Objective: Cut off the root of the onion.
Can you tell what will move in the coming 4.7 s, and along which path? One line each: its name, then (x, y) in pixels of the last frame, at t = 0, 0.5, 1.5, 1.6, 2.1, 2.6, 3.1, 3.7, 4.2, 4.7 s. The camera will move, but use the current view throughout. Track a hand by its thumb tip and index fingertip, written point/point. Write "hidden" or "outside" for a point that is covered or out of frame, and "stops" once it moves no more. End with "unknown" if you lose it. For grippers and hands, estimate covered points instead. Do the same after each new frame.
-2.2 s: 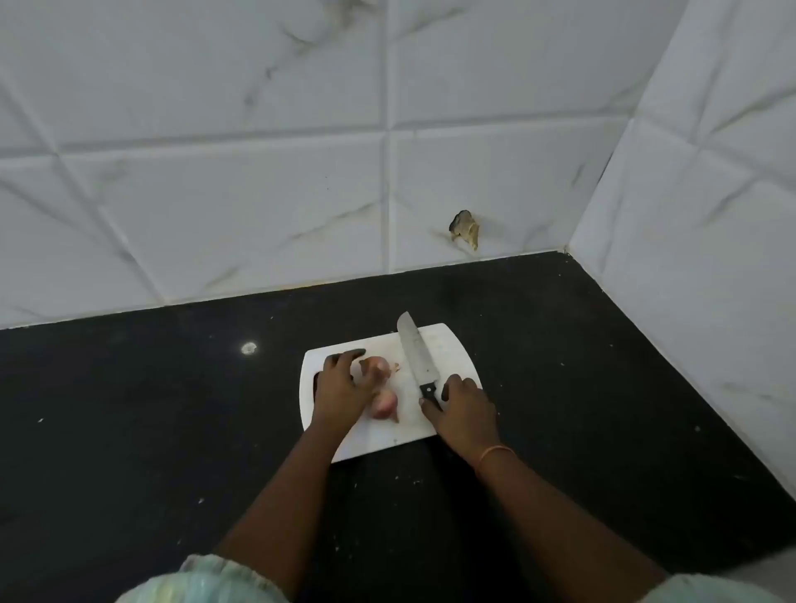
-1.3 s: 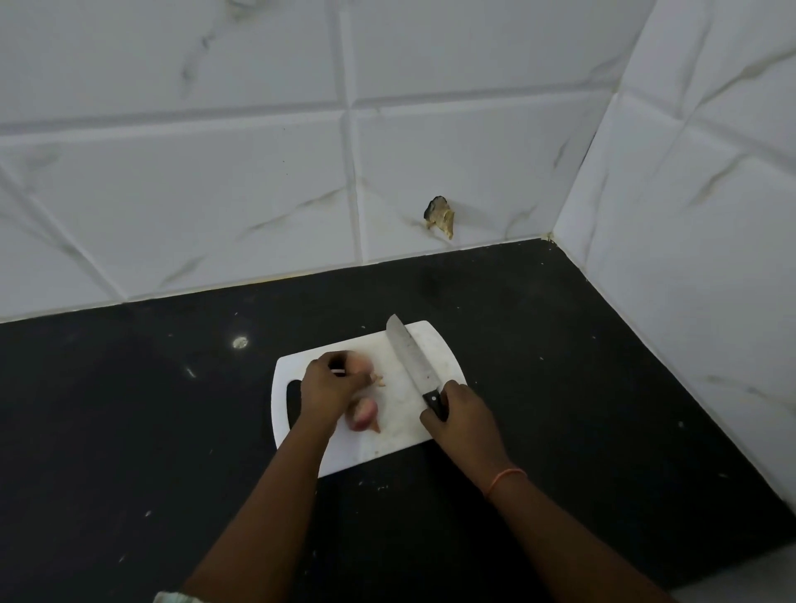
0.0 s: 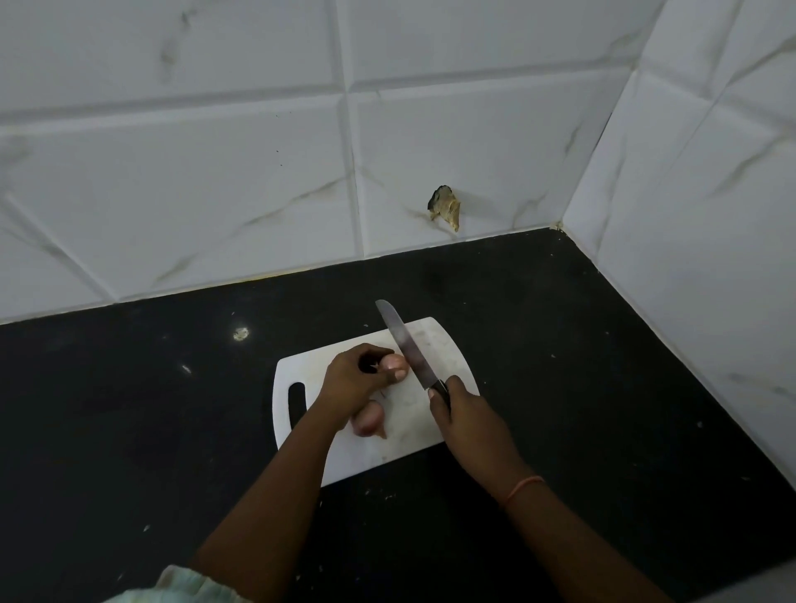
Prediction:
kitchen knife with black handle: (422, 369) (406, 338) (411, 347) (410, 350) (407, 361) (410, 388) (420, 388) (358, 351) stops
small red onion: (393, 368) (393, 365) (392, 366) (392, 366) (391, 365) (386, 352) (379, 355) (379, 362) (385, 361) (371, 357)
left hand: (402, 369)/(394, 353) (398, 377)/(393, 356) (400, 375)/(391, 357) (400, 375)/(392, 358) (399, 374)/(390, 359) (386, 362)/(378, 342) (386, 372)/(381, 338) (390, 376)/(386, 346) (393, 382)/(381, 353) (386, 372)/(366, 344)
right hand: (429, 388)/(439, 399) (420, 374)/(433, 381) (415, 373)/(428, 377) (417, 373)/(429, 379) (413, 372)/(426, 378) (423, 383)/(436, 382) (446, 394)/(460, 390) (392, 353)/(390, 350) (398, 347)/(390, 347) (439, 345)/(430, 340)

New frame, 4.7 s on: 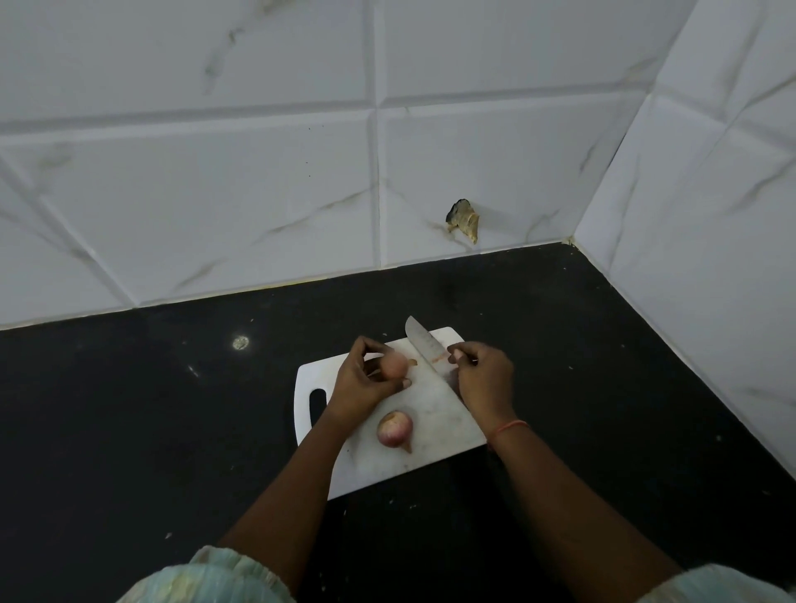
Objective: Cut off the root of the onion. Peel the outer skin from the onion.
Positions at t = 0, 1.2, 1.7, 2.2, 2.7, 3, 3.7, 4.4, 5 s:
kitchen knife with black handle: (444, 368) (444, 368) (444, 368) (444, 368) (444, 368) (444, 368) (480, 389) (431, 389) (436, 398)
small red onion: (393, 366) (395, 367) (390, 359) (325, 374) (283, 387) (287, 386) (390, 374) stops
small red onion with pointed tip: (394, 429) (394, 429) (394, 429) (393, 410) (319, 342) (323, 339) (329, 335) stops
left hand: (408, 380)/(388, 353) (400, 384)/(392, 352) (399, 375)/(386, 346) (341, 380)/(311, 363) (297, 386)/(270, 377) (302, 384)/(273, 377) (399, 387)/(390, 360) stops
right hand: (461, 354)/(451, 349) (411, 354)/(413, 354) (452, 363)/(450, 363) (384, 432)/(387, 400) (323, 354)/(308, 326) (328, 351)/(315, 313) (469, 399)/(473, 388) (430, 389)/(433, 378) (434, 393)/(443, 397)

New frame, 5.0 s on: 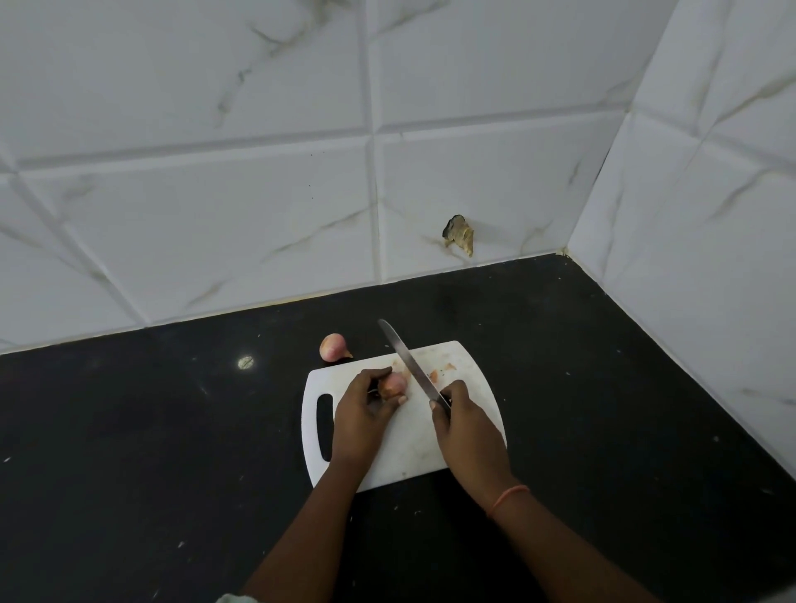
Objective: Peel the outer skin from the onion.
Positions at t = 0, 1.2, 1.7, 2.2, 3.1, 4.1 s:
kitchen knife with black handle: (424, 382) (424, 375) (421, 384) (413, 375) (415, 385) (449, 390)
right hand: (435, 400)/(443, 403) (431, 389)/(439, 397) (424, 389)/(431, 399) (421, 387)/(428, 387) (420, 398)/(428, 388) (452, 411)/(449, 381)

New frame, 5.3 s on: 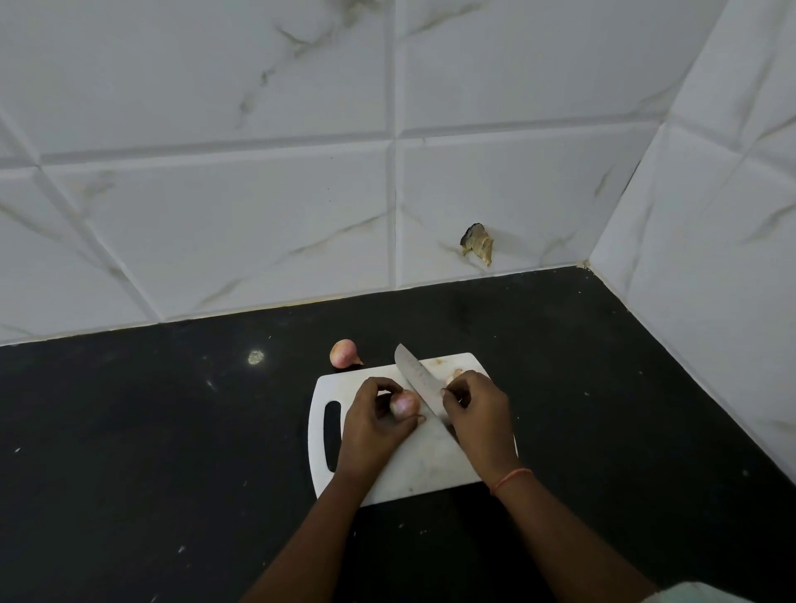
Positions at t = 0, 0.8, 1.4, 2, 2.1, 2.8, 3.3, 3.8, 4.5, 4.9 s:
right hand: (447, 392)/(450, 394) (426, 389)/(432, 385) (452, 386)/(451, 390) (418, 404)/(413, 398) (420, 403)/(414, 398) (415, 396)/(407, 393) (423, 395)/(411, 387) (415, 400)/(404, 390) (424, 388)/(425, 391) (418, 401)/(415, 399)

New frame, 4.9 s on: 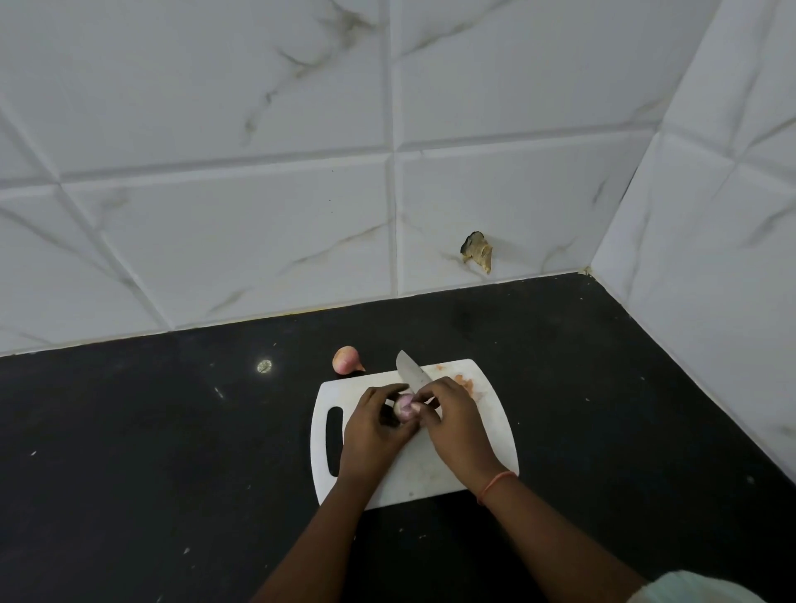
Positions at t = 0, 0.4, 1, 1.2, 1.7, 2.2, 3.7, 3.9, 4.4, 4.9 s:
small red onion: (407, 408) (405, 408) (408, 410) (405, 409) (403, 411) (405, 412) (428, 384) (425, 384) (424, 380) (424, 372)
left hand: (421, 415)/(410, 390) (421, 417)/(403, 398) (422, 421)/(404, 402) (421, 424)/(400, 399) (414, 418)/(401, 400) (426, 425)/(401, 402) (431, 396)/(423, 375) (427, 395)/(417, 372) (430, 392)/(419, 368) (427, 388)/(416, 355)
right hand: (418, 406)/(415, 404) (437, 398)/(437, 398) (431, 398)/(433, 399) (455, 394)/(451, 393) (409, 410)/(414, 404) (448, 396)/(444, 397) (436, 388)/(437, 367) (437, 387)/(438, 365) (441, 384)/(441, 361) (439, 380)/(440, 358)

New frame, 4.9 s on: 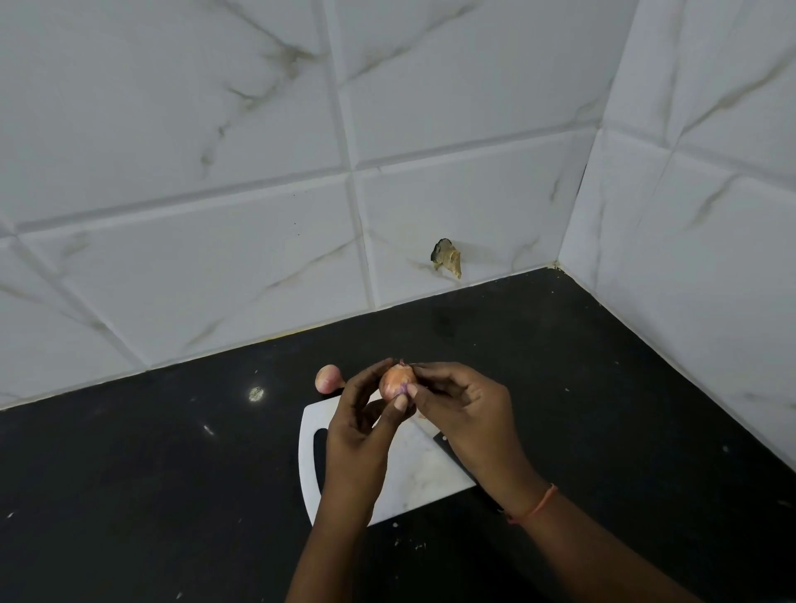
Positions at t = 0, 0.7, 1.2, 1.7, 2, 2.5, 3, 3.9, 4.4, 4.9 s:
left hand: (403, 398)/(390, 366) (400, 394)/(389, 374) (394, 385)/(392, 373) (403, 389)/(394, 379) (405, 391)/(393, 380) (404, 389)/(393, 378) (404, 390)/(393, 377) (390, 385)/(396, 369) (405, 398)/(391, 362) (410, 397)/(395, 360)
right hand: (413, 389)/(412, 367) (413, 388)/(415, 384) (420, 383)/(418, 365) (416, 388)/(414, 377) (418, 387)/(417, 381) (420, 389)/(417, 380) (421, 383)/(420, 377) (427, 383)/(435, 379) (413, 384)/(411, 371) (429, 371)/(425, 360)

